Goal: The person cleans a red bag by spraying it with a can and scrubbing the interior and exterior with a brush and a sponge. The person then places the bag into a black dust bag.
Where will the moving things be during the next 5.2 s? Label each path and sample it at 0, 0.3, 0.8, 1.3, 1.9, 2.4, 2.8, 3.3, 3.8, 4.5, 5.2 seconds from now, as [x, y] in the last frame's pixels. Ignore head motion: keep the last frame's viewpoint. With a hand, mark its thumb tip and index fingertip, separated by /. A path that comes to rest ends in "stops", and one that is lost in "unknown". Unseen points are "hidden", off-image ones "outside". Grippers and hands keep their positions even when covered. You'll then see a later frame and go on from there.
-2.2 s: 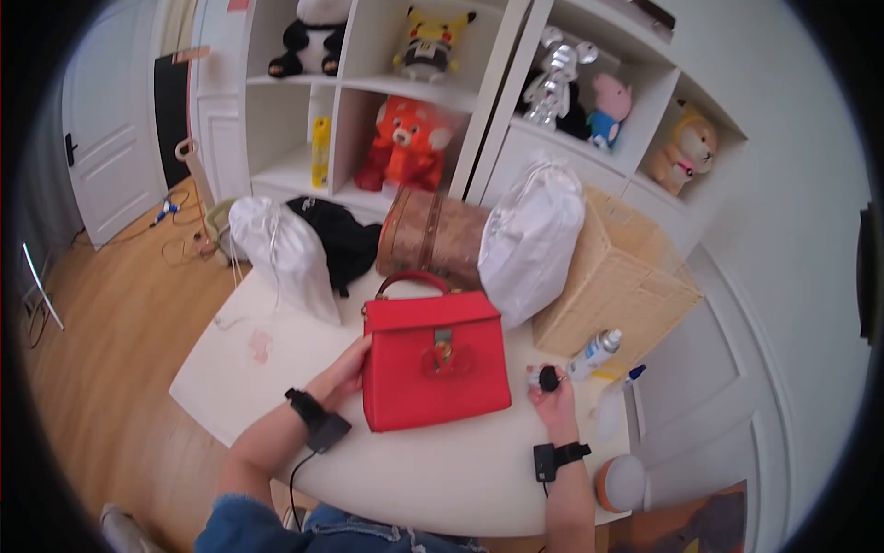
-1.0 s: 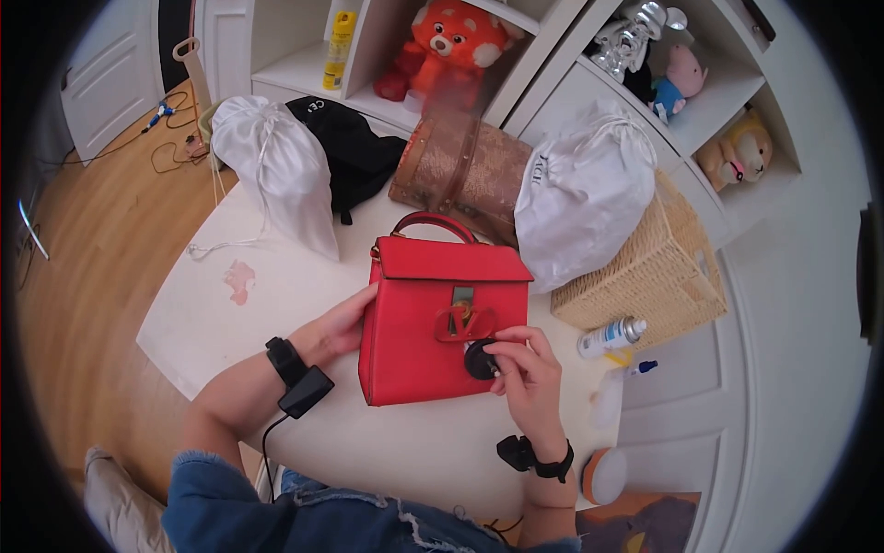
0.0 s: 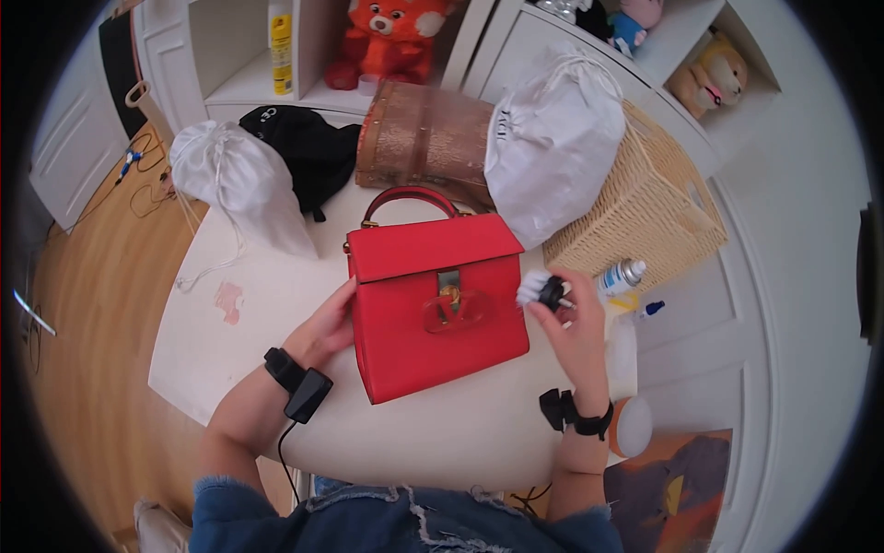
red leather handbag: [438, 304] [439, 307] [440, 309] [453, 360] [453, 349] [449, 338] [444, 339] [444, 344] [447, 342] stops
black brush with white bristles: [543, 290] [558, 305] hidden hidden [574, 325] stops
white and blue spray can: [616, 279] [616, 279] [616, 279] [616, 279] [616, 279] [614, 284] [637, 274] [496, 289] [521, 274] [621, 285] [615, 292]
left hand: [358, 273]/[388, 276] [354, 271]/[387, 271] [358, 269]/[391, 269] [365, 291]/[406, 308] [418, 250]/[427, 261] [423, 240]/[434, 253] [411, 231]/[430, 247] stops
right hand: [532, 306]/[554, 273] [551, 310]/[564, 294] [544, 292]/[564, 253] [536, 275]/[521, 268] [537, 263]/[516, 259] [621, 274]/[665, 273] [631, 268]/[673, 254] [503, 318]/[489, 258] [524, 295]/[521, 246] [613, 272]/[647, 263] [610, 287]/[644, 282]

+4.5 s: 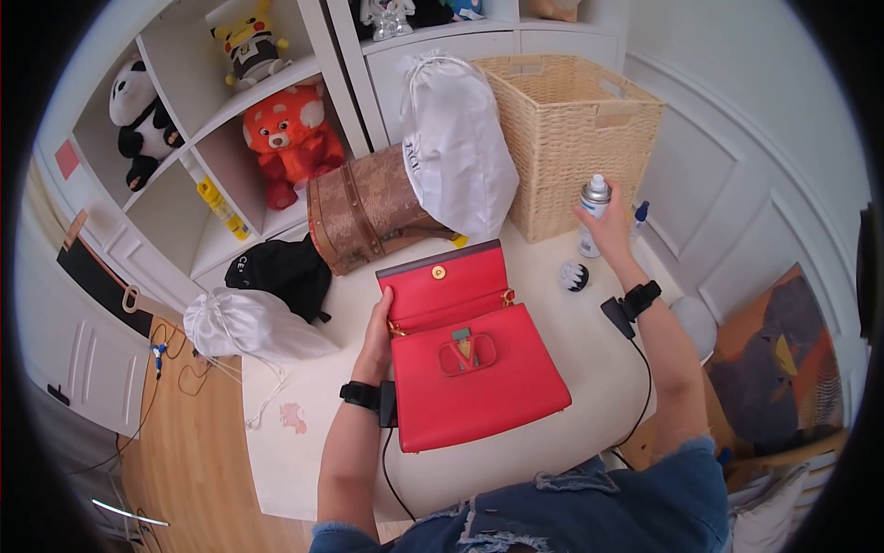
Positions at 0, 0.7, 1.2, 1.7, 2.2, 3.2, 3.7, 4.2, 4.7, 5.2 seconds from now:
red leather handbag: [467, 354] [467, 351] [469, 351] [468, 350] [469, 350] [467, 358] [479, 371] [506, 369] [506, 363] [502, 373]
black brush with white bristles: [573, 276] [573, 276] [571, 277] [510, 282] [489, 303] [478, 299] [522, 279] [554, 273] [550, 295] [520, 322]
left hand: [387, 289]/[415, 291] [386, 289]/[417, 293] [390, 291]/[413, 291] [393, 289]/[412, 289] [393, 288]/[416, 294] [403, 293]/[432, 295] [395, 300]/[432, 301] [407, 305]/[441, 303] [406, 304]/[442, 300] [413, 311]/[451, 309]
right hand: [575, 209]/[600, 180] [584, 223]/[612, 197] [575, 295]/[576, 264] [506, 304]/[507, 281] [488, 324]/[491, 302] [476, 317]/[475, 286] [515, 300]/[534, 266] [559, 303]/[563, 259] [561, 318]/[558, 283] [535, 349]/[525, 300]

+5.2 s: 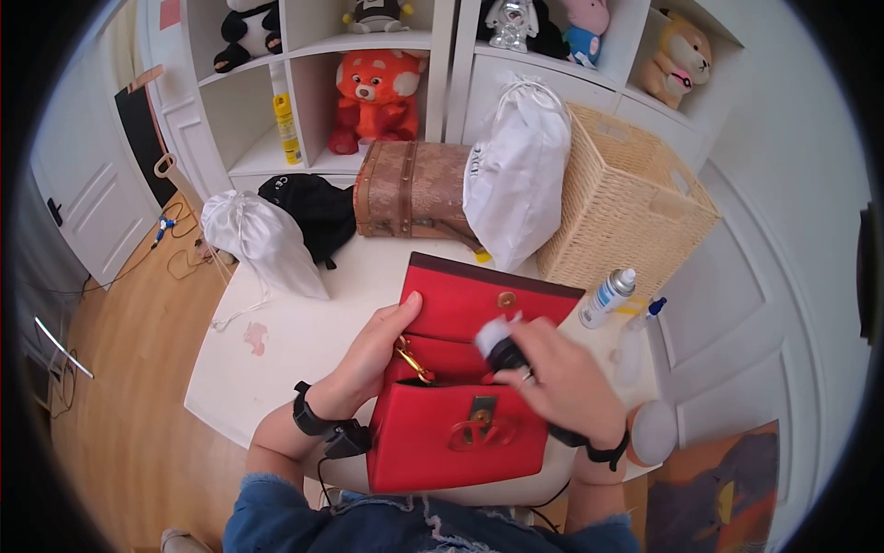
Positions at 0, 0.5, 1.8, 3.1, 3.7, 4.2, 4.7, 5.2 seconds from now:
red leather handbag: [463, 384] [438, 406] [413, 430] [423, 420] [436, 409] [443, 411] [446, 417] [459, 402]
black brush with white bristles: [501, 347] [470, 354] [422, 384] [430, 388] [459, 364] [435, 320] [425, 371] [507, 358]
left hand: [412, 291]/[446, 306] [417, 307]/[457, 320] [403, 303]/[451, 318] [398, 301]/[452, 319] [397, 303]/[448, 321] [391, 300]/[440, 306] stops
right hand: [503, 376]/[515, 328] [472, 384]/[477, 330] [440, 413]/[425, 358] [446, 418]/[423, 377] [470, 397]/[465, 345] [439, 356]/[447, 298] [436, 408]/[425, 355] [511, 391]/[514, 341]

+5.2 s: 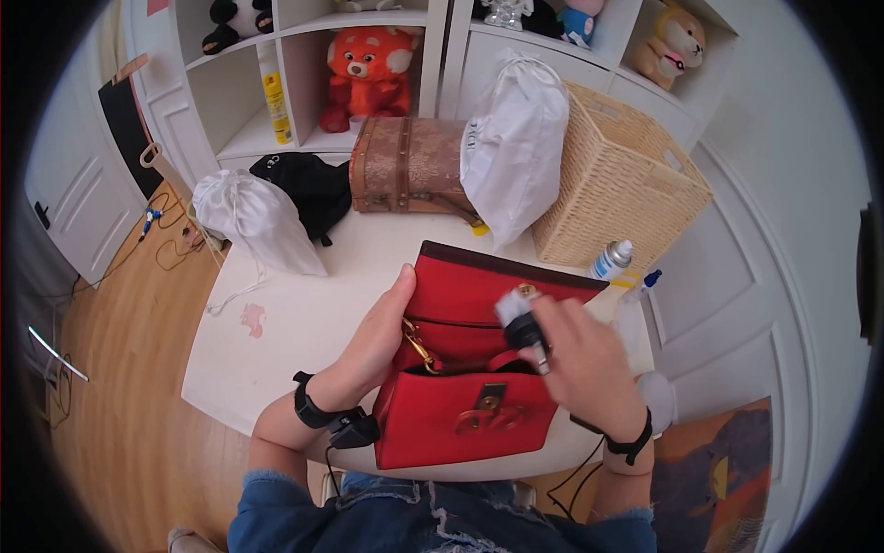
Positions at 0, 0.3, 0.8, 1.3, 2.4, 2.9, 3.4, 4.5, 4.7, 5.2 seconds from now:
red leather handbag: [472, 371] [475, 368] [480, 365] hidden hidden [478, 374] [461, 392] [471, 376] [476, 373] [484, 372]
black brush with white bristles: [521, 322] [523, 336] [571, 325] [550, 337] [600, 301] [559, 300] [438, 300] [520, 351] [556, 343] [628, 315]
right hand: [525, 356]/[529, 304] [533, 363]/[540, 313] [569, 346]/[580, 307] [546, 359]/[558, 316] [583, 331]/[610, 288] [560, 317]/[583, 274] [446, 341]/[449, 278] [533, 375]/[533, 330] [564, 360]/[572, 319] [626, 326]/[639, 299]

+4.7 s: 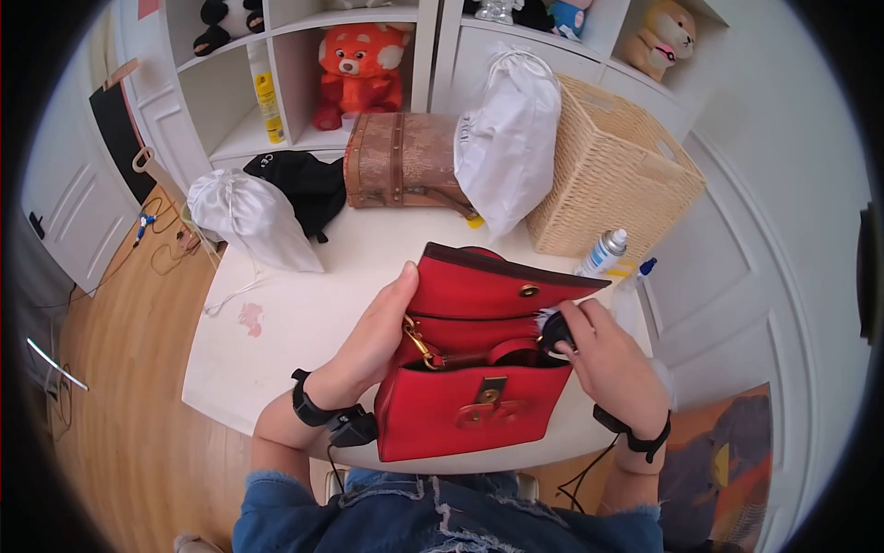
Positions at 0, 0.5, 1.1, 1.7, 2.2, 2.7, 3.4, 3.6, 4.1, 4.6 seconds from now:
red leather handbag: [477, 362] [485, 362] [485, 361] [482, 355] [500, 351] [495, 345] [495, 335] [494, 331] [481, 326] [480, 327]
black brush with white bristles: [555, 330] [629, 301] [565, 305] hidden hidden hidden hidden [555, 322] stops
left hand: [409, 261]/[454, 271] [398, 252]/[439, 258] [397, 252]/[437, 255] [398, 253]/[434, 257] [411, 274]/[436, 247] [420, 251]/[461, 253] [408, 257]/[449, 269] [409, 260]/[439, 259] [394, 251]/[429, 256] [390, 248]/[428, 256]
right hand: [564, 348]/[570, 306] [623, 312]/[636, 286] [557, 311]/[560, 287] [570, 335]/[557, 292] [583, 300]/[557, 286] [573, 290]/[552, 282] [594, 299]/[562, 291] [597, 348]/[587, 331] [668, 382]/[680, 372] [652, 390]/[680, 374]

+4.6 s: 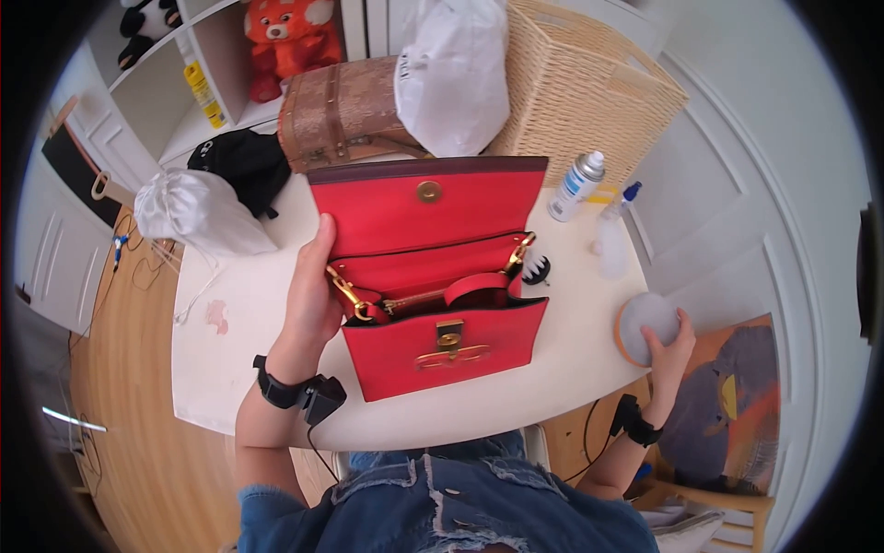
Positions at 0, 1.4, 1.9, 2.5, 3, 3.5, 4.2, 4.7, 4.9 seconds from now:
red leather handbag: [435, 283] [430, 281] [432, 280] [428, 299] [428, 287] [421, 295] [420, 305] [418, 300] [439, 317]
round orange and gray sponge: [646, 329] [583, 200] [536, 219] [478, 241] [493, 229] [479, 216] [418, 250] [462, 224] [438, 239]
left hand: [314, 213]/[364, 212] [318, 217]/[370, 217] [315, 216]/[368, 219] [315, 221]/[370, 224] [316, 219]/[368, 222] [318, 223]/[371, 223] [319, 227]/[372, 231] [325, 228]/[377, 232] [345, 257]/[373, 245]
right hand: [649, 329]/[679, 310] [625, 210]/[677, 174] [577, 244]/[620, 194] [545, 254]/[556, 211] [545, 249]/[557, 210] [533, 248]/[555, 208] [507, 270]/[543, 264] [530, 264]/[576, 242] [493, 269]/[529, 257]

